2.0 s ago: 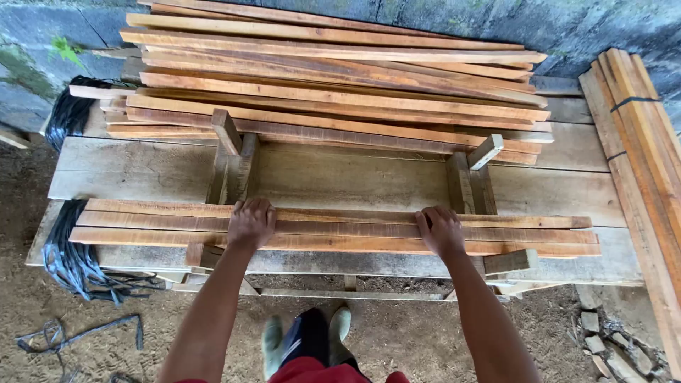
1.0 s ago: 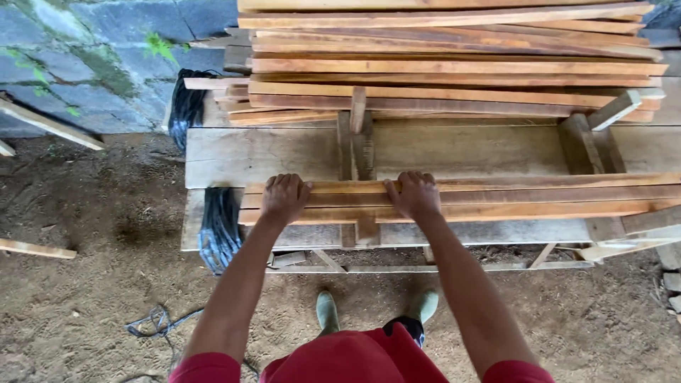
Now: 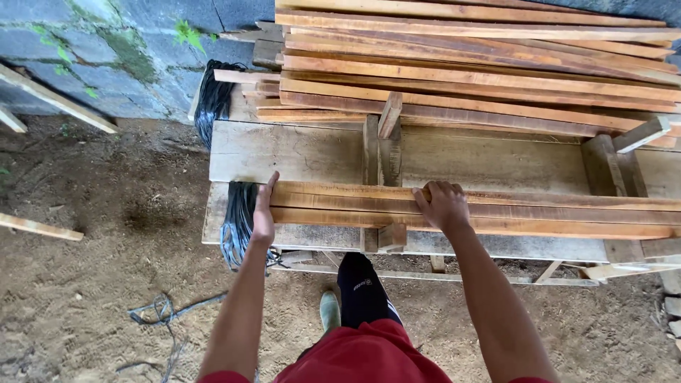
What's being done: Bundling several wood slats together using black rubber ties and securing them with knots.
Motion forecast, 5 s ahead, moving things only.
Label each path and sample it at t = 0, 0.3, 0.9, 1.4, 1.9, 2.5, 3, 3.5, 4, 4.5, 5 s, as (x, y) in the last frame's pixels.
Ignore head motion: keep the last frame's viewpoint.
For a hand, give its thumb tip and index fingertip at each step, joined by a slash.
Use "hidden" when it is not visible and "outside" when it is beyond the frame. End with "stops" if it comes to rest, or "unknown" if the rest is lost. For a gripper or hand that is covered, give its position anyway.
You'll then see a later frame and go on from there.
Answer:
bundle of wood slats: (505, 213) (502, 212) (513, 210) (513, 211) (511, 218) (511, 218) (514, 221) (518, 222) stops
black rubber tie: hidden hidden hidden hidden hidden hidden (258, 203) (272, 180) (338, 155) (408, 180) (399, 196)
left hand: (266, 189)/(274, 172) (268, 192)/(272, 176) (326, 180)/(318, 187) (326, 177)/(323, 184) (270, 203)/(264, 211) (269, 210)/(256, 205) (267, 193)/(264, 201) (271, 166)/(278, 173) (334, 165)/(338, 170) (349, 248)/(350, 251) (367, 251)/(364, 246)
right hand: (415, 195)/(428, 197) (412, 194)/(425, 196) (405, 192)/(414, 194) (410, 189)/(415, 192) (407, 192)/(416, 193) (407, 193)/(416, 195) (408, 193)/(419, 195) (412, 193)/(421, 192) (369, 189)/(362, 179) (395, 179)/(393, 179) (390, 192)/(385, 190)

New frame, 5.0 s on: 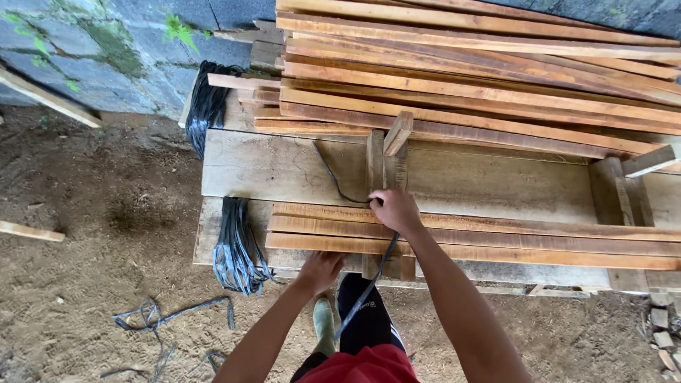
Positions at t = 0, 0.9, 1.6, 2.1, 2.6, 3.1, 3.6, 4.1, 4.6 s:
black rubber tie: (385, 207) (370, 235) (392, 243) (385, 223) (385, 226) (389, 226) (386, 226) (377, 227) (379, 224)
left hand: (349, 261)/(346, 256) (340, 266)/(350, 259) (362, 273)/(368, 267) (381, 233)/(390, 228) (387, 216)/(393, 211) (389, 216)/(386, 214) (390, 211)/(384, 212) (385, 219)/(387, 226) (378, 200)/(387, 210)
right hand: (376, 203)/(371, 200) (365, 208)/(365, 198) (408, 215)/(388, 207) (384, 195)/(379, 204) (393, 200)/(394, 217) (402, 200)/(393, 196) (405, 214)/(394, 206) (408, 220)/(406, 225) (395, 215)/(388, 206)

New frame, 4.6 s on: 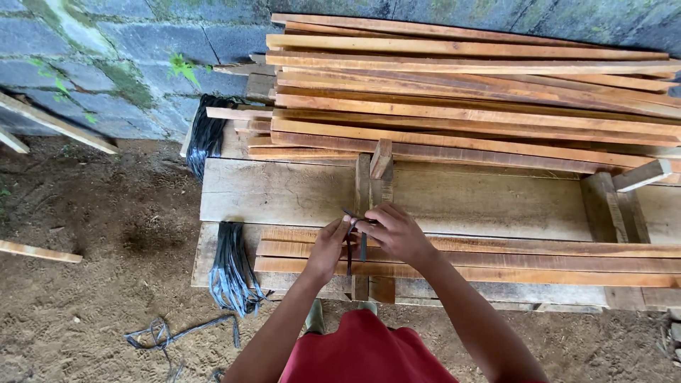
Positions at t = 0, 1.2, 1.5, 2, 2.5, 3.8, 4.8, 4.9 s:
black rubber tie: (350, 239) (347, 246) (347, 249) (351, 250) (349, 250) (352, 249) (353, 262) (354, 263)
left hand: (347, 217)/(358, 226) (322, 216)/(332, 218) (320, 251)/(329, 253) (338, 261)/(345, 267) (335, 289)/(331, 271) (344, 229)/(348, 234) (345, 264)/(354, 265) (347, 264)/(355, 265)
right hand: (365, 230)/(358, 222) (359, 181)/(355, 191) (355, 181)/(351, 193) (332, 190)/(336, 205) (325, 201)/(329, 209) (340, 199)/(346, 210) (324, 224)/(333, 235) (327, 223)/(333, 234)

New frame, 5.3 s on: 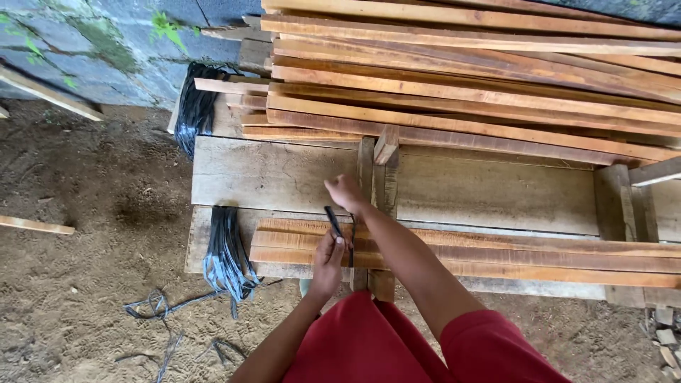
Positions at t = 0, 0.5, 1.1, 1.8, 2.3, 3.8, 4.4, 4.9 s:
bundle of wood slats: (495, 257) (499, 266) (502, 267) (502, 270) (495, 257) stops
left hand: (338, 237)/(347, 247) (347, 242)/(355, 251) (347, 246)/(354, 256) (340, 244)/(345, 254) (337, 231)/(344, 238) (348, 227)/(343, 221) (351, 230)/(342, 224) (345, 226)/(340, 222)
right hand: (325, 185)/(335, 196) (331, 191)/(337, 198) (334, 198)/(338, 202) (319, 202)/(325, 209) (349, 171)/(351, 176) (376, 233)/(369, 239) (339, 201)/(337, 182) (349, 231)/(344, 223)

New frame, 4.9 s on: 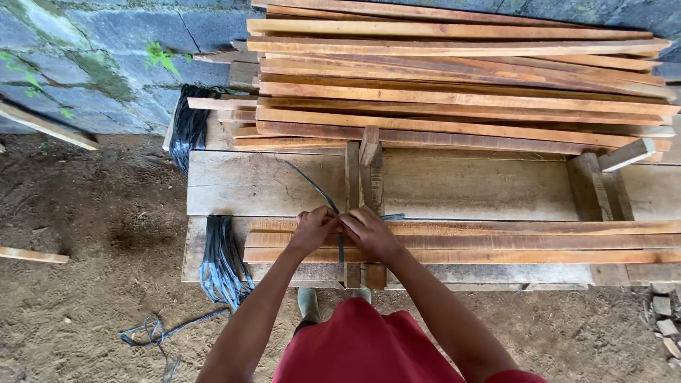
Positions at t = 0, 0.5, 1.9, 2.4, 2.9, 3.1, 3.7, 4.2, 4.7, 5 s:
bundle of wood slats: (481, 243) (481, 243) (481, 243) (481, 243) (481, 243) (481, 243) (471, 236) (470, 227) (468, 222) (466, 216)
black rubber tie: (340, 224) (341, 226) (342, 225) (341, 224) (338, 222) (339, 223) (325, 207) stops
left hand: (342, 223)/(337, 220) (332, 224)/(323, 216) (342, 222)/(337, 221) (339, 229)/(336, 236) (340, 231)/(338, 239) (341, 232)/(339, 241) (312, 219)/(309, 219) (310, 203)/(302, 211) (305, 211)/(301, 214) (303, 212)/(299, 197)
right hand: (344, 225)/(339, 217) (346, 224)/(343, 215) (344, 212)/(345, 219) (326, 200)/(336, 200) (331, 192)/(331, 190) (330, 193)/(334, 191) (384, 204)/(395, 213) (383, 204)/(397, 214) (385, 204)/(396, 207) (387, 207)/(395, 197)

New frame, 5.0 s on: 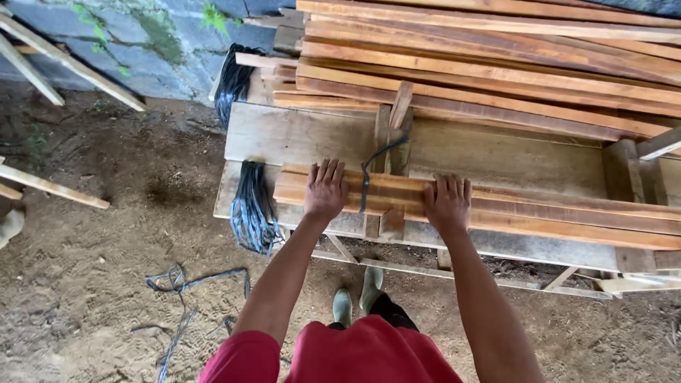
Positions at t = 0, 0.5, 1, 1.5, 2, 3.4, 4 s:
black rubber tie: hidden hidden hidden (234, 195) (346, 207) (579, 228) outside
left hand: (345, 178)/(342, 164) (312, 203)/(318, 194) (240, 199)/(237, 199) (217, 177)/(227, 182) (344, 215)/(358, 203) (526, 207)/(536, 208) (581, 214)/(584, 204)
right hand: (427, 186)/(437, 178) (428, 183)/(439, 172) (427, 188)/(438, 176) (424, 186)/(436, 175) (431, 200)/(432, 194) (628, 249)/(613, 237) outside/(677, 184)

